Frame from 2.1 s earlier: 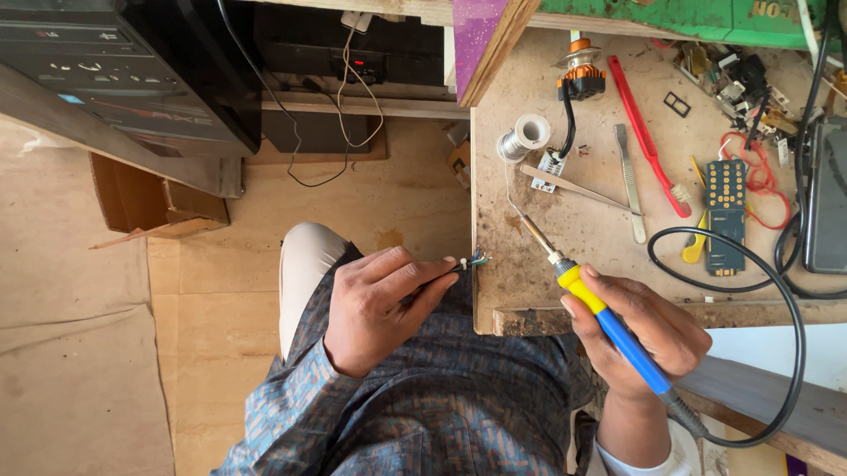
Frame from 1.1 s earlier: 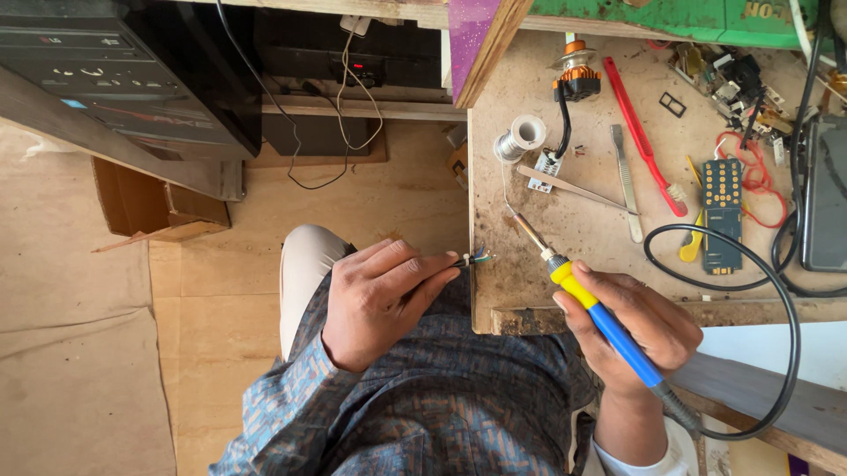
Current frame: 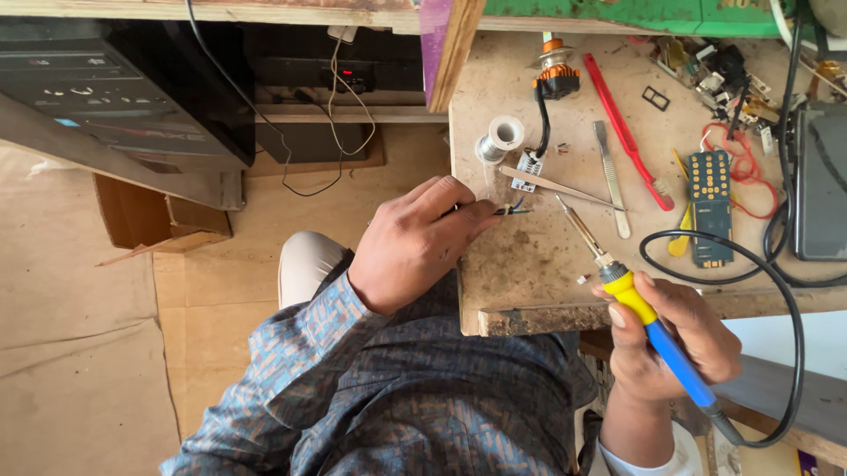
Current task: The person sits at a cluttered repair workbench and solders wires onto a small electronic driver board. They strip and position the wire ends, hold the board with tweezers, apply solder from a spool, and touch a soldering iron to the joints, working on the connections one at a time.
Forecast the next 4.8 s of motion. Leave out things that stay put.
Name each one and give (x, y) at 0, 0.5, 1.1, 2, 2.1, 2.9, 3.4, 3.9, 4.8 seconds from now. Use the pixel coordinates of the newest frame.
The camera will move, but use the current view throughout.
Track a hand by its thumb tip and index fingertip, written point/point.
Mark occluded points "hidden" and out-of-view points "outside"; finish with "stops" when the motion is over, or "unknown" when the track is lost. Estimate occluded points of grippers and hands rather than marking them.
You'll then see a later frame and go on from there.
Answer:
blue and yellow soldering iron: (642, 309) (628, 300) (638, 302) (617, 266) (614, 271) (599, 276) stops
left hand: (487, 229)/(491, 212) (487, 229)/(486, 214) (487, 229)/(479, 207) (488, 217)/(494, 198) (488, 217)/(493, 199) (492, 217)/(499, 199) (492, 216)/(503, 195) (491, 216)/(499, 200) (491, 216)/(494, 201)
right hand: (623, 300)/(647, 275) (600, 286)/(630, 263) (612, 287)/(634, 270) (594, 261)/(605, 237) (591, 262)/(601, 239) (595, 273)/(599, 247) stops

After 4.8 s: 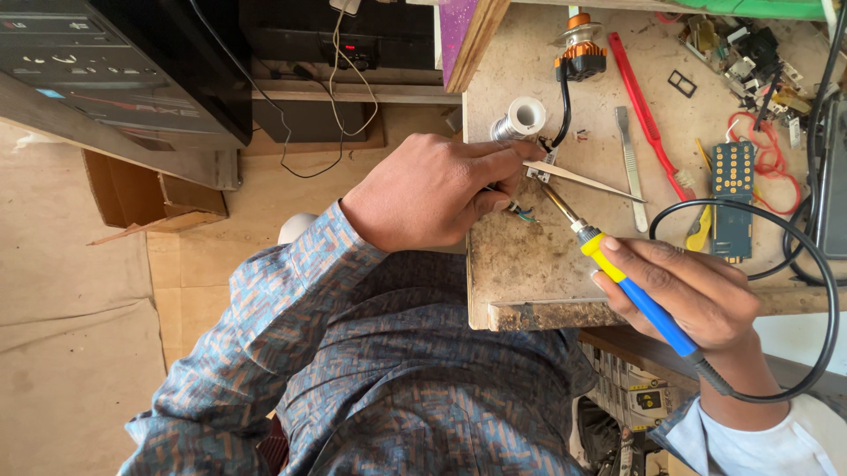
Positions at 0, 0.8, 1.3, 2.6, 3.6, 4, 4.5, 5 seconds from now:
left hand: (503, 203)/(507, 188) (504, 202)/(525, 173) (505, 203)/(529, 167) (506, 203)/(537, 158) stops

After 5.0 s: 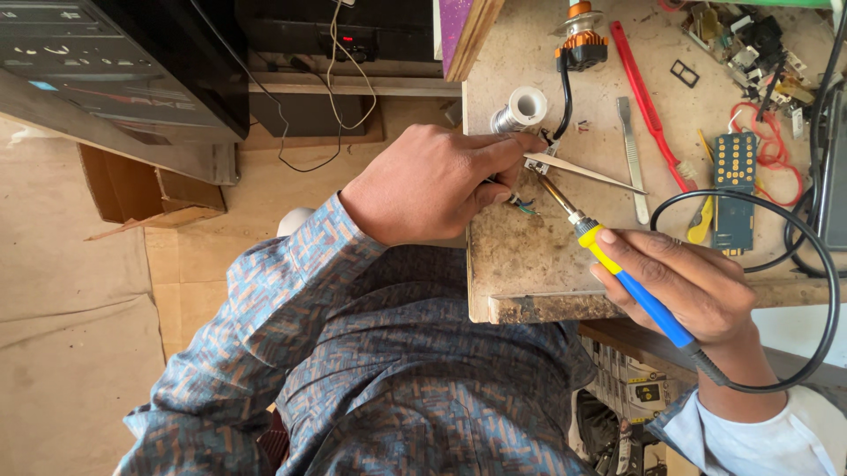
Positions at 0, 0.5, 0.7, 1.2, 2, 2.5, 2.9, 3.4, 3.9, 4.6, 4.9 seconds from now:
blue and yellow soldering iron: (609, 260) (609, 260) (609, 261) (609, 262) (617, 263) (613, 260) (616, 265) (616, 265) (616, 264) (622, 269) (625, 270)
left hand: (506, 195)/(539, 143) (507, 195)/(540, 142) (505, 194)/(540, 142) (506, 194)/(538, 148) (506, 196)/(541, 146) (506, 196)/(540, 147) (505, 197)/(540, 148) (506, 197)/(538, 149) (506, 197)/(539, 146) (503, 200)/(521, 168) (498, 200)/(506, 177)

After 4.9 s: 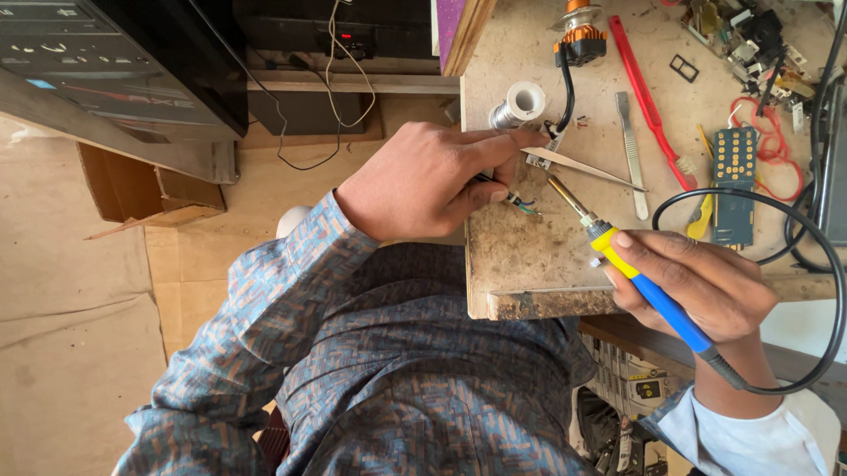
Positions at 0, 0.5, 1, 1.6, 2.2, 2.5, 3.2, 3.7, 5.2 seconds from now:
blue and yellow soldering iron: (625, 264) (615, 264) (603, 259) (602, 260) (627, 257) (626, 256) (618, 258) (611, 261) (635, 270)
black cable with colored wire ends: (498, 186) (462, 193) (451, 189) (448, 187) (447, 196) (459, 192) (495, 181) (493, 186) (477, 188)
left hand: (498, 195)/(505, 172) (470, 205)/(466, 189) (453, 203)/(453, 185) (455, 201)/(452, 182) (456, 207)/(455, 191) (464, 203)/(462, 187) (501, 190)/(531, 141) (496, 189)/(536, 137) (474, 198)/(500, 161)
right hand: (615, 256)/(622, 232) (604, 253)/(608, 234) (592, 255)/(593, 231) (593, 256)/(593, 232) (620, 252)/(627, 225) (620, 252)/(627, 226) (613, 250)/(617, 228) (606, 255)/(610, 233) (630, 264)/(639, 242)

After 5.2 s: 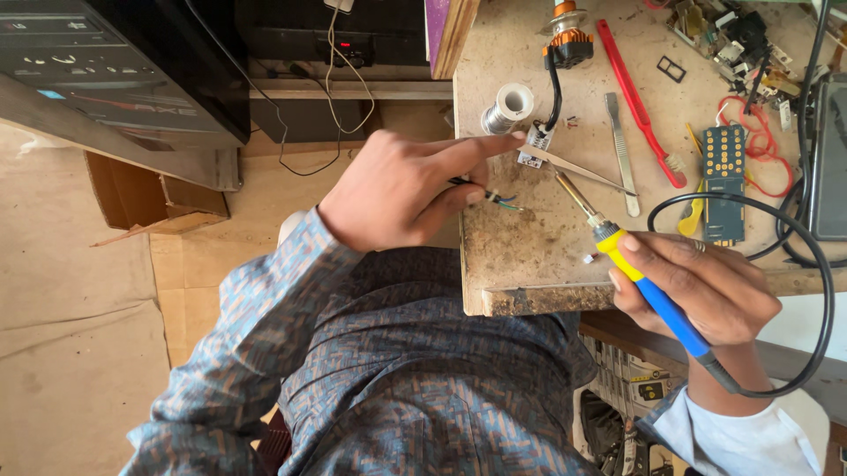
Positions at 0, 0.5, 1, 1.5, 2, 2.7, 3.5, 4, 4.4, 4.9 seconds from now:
blue and yellow soldering iron: (627, 266) (651, 320) (558, 287) (550, 281) (549, 281) (550, 276) (622, 304) (688, 246) (678, 218) (670, 215)
black cable with colored wire ends: (471, 186) (420, 253) (428, 230) (403, 253) (398, 256) (399, 258) (495, 212) (476, 228) (468, 226) (485, 224)
left hand: (468, 197)/(493, 161) (431, 256)/(423, 245) (451, 227)/(438, 219) (432, 247)/(416, 237) (425, 250)/(409, 243) (426, 252)/(411, 245) (494, 223)/(484, 213) (478, 236)/(466, 227) (471, 234)/(462, 224) (487, 229)/(471, 215)
right hand: (623, 260)/(630, 238) (638, 325)/(660, 291) (547, 283)/(562, 258) (542, 276)/(553, 249) (541, 274)/(553, 249) (537, 271)/(552, 243) (612, 293)/(628, 275) (677, 258)/(671, 238) (687, 237)/(670, 204) (665, 226)/(656, 197)

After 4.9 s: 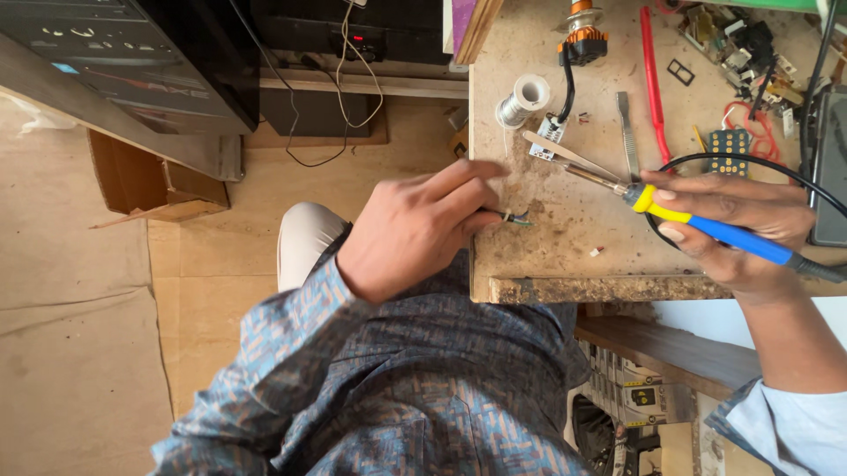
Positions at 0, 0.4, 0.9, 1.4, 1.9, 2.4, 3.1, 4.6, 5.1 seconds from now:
blue and yellow soldering iron: (675, 212) (716, 219) (796, 220) (797, 226) (734, 302) (684, 331) (690, 342) (685, 353) (665, 361)
black cable with colored wire ends: (495, 213) (496, 203) (540, 179) (530, 194) (517, 263) (515, 296) (520, 307) (463, 317) (460, 315)
orange LED bulb with attached driver board: (572, 67) (572, 67) (564, 65) (552, 89) (553, 152) (549, 181) (546, 198) stops
metal tweezers: (580, 160) (580, 160) (580, 160) (581, 187) (585, 236) (594, 248) stops
red toothbrush: (655, 95) (659, 118) stops
left hand: (497, 218)/(482, 204) (515, 201)/(500, 195) (547, 135)/(544, 95) (547, 158)/(526, 159) (535, 231)/(504, 236) (537, 266)/(507, 263) (545, 281)/(523, 259) (483, 309)/(543, 279) (481, 313)/(541, 283)
right hand: (670, 222)/(661, 194) (718, 230)/(710, 204) (788, 239)/(806, 216) (784, 244)/(810, 223) (725, 285)/(743, 252) (674, 338)/(706, 310) (666, 352)/(701, 324) (684, 364)/(686, 332) (660, 372)/(657, 341)

